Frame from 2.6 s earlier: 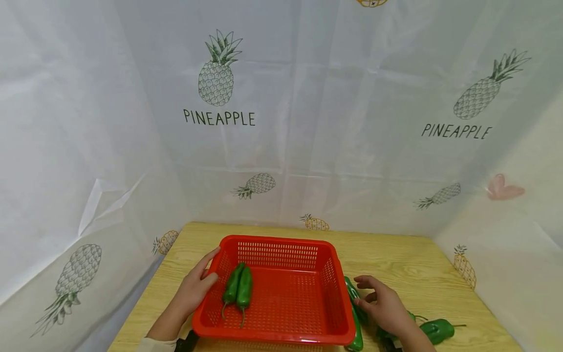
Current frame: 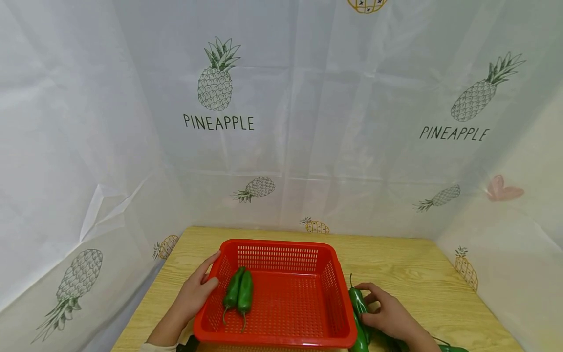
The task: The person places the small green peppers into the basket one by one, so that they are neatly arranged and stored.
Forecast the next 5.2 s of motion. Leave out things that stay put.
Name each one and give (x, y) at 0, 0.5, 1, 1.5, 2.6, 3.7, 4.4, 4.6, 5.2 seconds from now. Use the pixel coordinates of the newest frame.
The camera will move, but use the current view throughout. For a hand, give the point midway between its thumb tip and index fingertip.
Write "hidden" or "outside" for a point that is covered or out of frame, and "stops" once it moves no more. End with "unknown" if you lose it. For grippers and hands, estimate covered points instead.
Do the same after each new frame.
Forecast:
small green pepper: (359, 308) (360, 308) (360, 308) (362, 306) (364, 301) (367, 293) (358, 274) (344, 272) (304, 266)
right hand: (360, 307) (360, 307) (361, 306) (363, 299) (367, 292) (374, 285) (363, 266) (347, 263) (304, 258)

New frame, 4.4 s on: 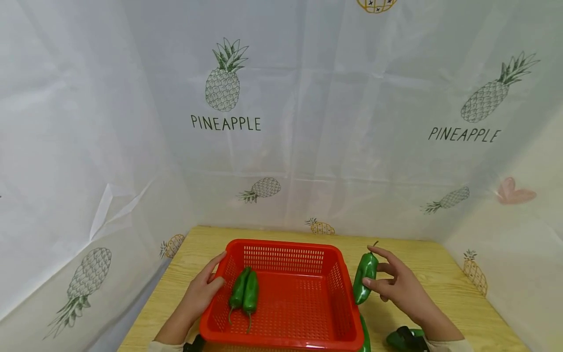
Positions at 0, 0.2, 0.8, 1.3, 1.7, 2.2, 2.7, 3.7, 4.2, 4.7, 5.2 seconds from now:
small green pepper: (365, 277) (351, 274) (311, 268) (276, 271) (266, 279) (264, 287) (264, 291) (266, 294) stops
right hand: (370, 268) (353, 265) (310, 260) (273, 264) (260, 273) (260, 282) (263, 287) (264, 286) (265, 276) (271, 266) (302, 260)

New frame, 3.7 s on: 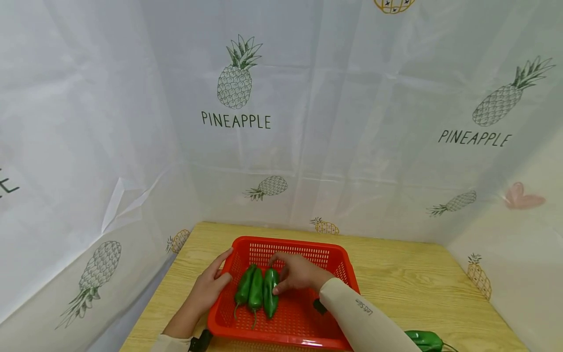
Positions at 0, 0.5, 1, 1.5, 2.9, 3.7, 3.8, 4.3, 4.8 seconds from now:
right hand: (270, 284) (271, 274) (278, 264) (311, 259) (387, 291) (381, 295) (380, 296) (378, 300) (375, 307)

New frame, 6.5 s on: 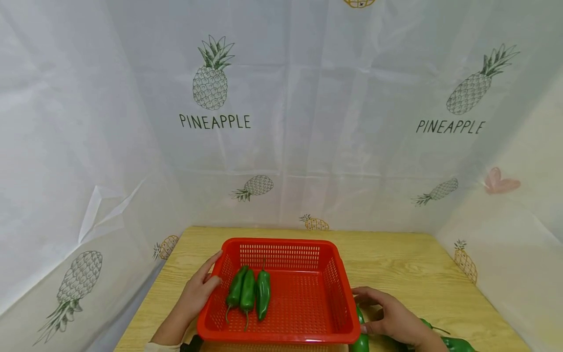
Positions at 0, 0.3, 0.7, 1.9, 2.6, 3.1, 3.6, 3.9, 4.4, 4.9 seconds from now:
small green pepper: (362, 330) (362, 330) (362, 330) (361, 329) (360, 330) (360, 330) (363, 327) (365, 323) (363, 318) (363, 314)
right hand: (358, 314) (359, 317) (359, 318) (360, 323) (359, 324) (359, 330) (368, 320) (373, 316) (371, 312) (368, 312)

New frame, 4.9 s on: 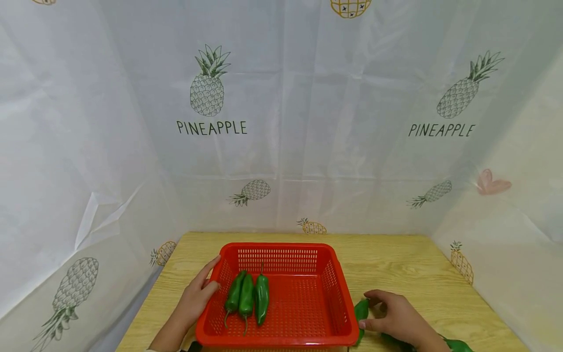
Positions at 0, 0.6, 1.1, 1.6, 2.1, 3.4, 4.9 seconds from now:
small green pepper: (361, 317) (360, 314) (360, 310) (360, 309) (360, 309) (367, 297) (297, 262)
right hand: (366, 314) (364, 309) (363, 302) (363, 301) (363, 300) (372, 285) (297, 252)

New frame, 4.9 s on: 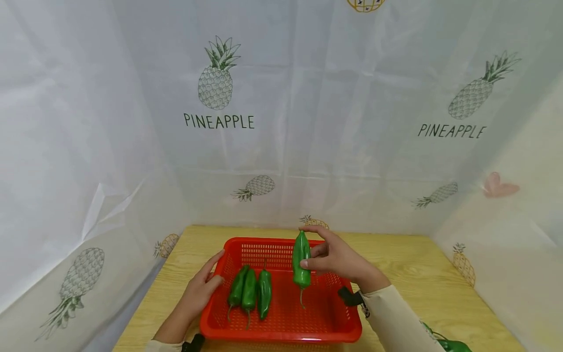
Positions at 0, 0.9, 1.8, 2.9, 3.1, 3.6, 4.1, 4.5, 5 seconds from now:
small green pepper: (302, 260) (275, 281) (273, 288) (274, 293) stops
right hand: (302, 249) (274, 274) (273, 281) (278, 282) (277, 281) (280, 278) (282, 276) (303, 267) (339, 267)

